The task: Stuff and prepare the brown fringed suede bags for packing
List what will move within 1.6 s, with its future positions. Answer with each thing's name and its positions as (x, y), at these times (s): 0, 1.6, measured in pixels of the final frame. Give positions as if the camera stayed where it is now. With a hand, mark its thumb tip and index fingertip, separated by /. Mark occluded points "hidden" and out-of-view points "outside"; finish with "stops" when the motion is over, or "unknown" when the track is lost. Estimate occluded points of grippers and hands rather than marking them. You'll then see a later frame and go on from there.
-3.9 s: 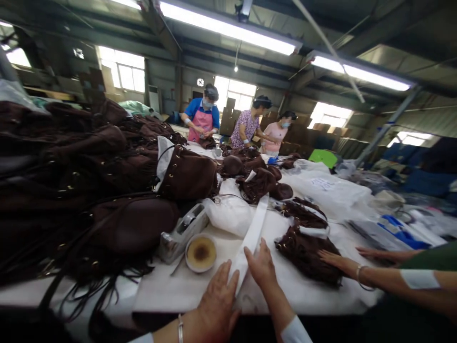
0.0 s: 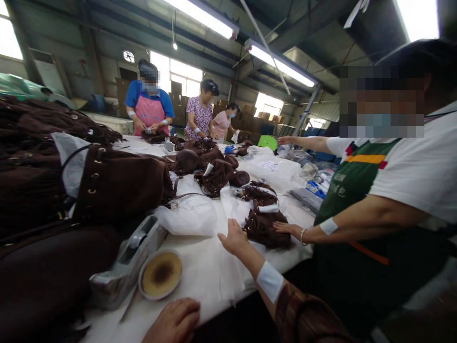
left hand: (189, 327)/(202, 320) (251, 272)/(241, 248)
right hand: (221, 233)/(230, 219) (247, 246)/(247, 239)

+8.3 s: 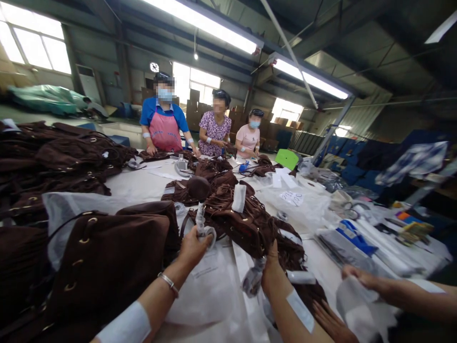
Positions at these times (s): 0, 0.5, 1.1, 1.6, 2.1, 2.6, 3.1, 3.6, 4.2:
brown fringed suede bag: hidden hidden (235, 262) (241, 265) (234, 270) (240, 256) (240, 249) (238, 267) (231, 266)
coiled strap wrapped in white paper: (206, 232) (215, 235) (222, 239) (228, 240) (223, 236) (241, 230) (241, 230) (230, 242) (219, 237)
left hand: (211, 234)/(208, 230) (213, 225)/(212, 230) (226, 242)/(220, 240) (231, 248)/(227, 248) (232, 249)/(228, 251) (227, 278)/(241, 271) (247, 288)/(250, 276) (227, 260)/(222, 266) (229, 261)/(224, 258)

